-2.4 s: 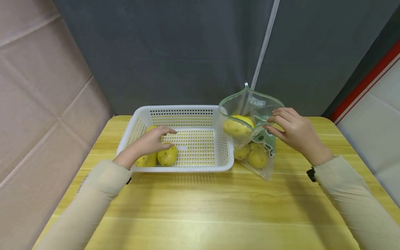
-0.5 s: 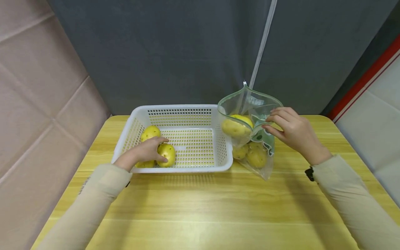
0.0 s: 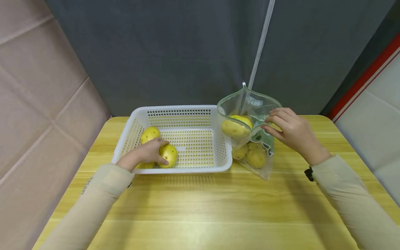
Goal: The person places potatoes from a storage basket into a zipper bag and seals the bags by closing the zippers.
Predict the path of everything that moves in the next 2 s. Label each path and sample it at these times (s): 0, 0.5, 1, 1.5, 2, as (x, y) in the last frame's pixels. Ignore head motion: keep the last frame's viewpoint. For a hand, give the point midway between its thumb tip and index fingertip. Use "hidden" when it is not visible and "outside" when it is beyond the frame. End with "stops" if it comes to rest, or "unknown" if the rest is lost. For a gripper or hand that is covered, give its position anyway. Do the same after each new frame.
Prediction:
dimpled yellow potato: (168, 156) (171, 154) (173, 154) (174, 152) (175, 133)
left hand: (168, 153) (172, 153) (174, 153) (174, 152) (175, 131)

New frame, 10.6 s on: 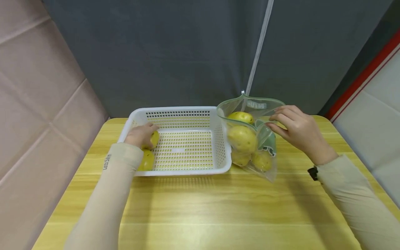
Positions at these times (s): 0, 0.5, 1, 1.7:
small yellow potato: (151, 138) (151, 138) (155, 138) (165, 127)
left hand: (154, 137) (153, 137) (157, 136) (167, 126)

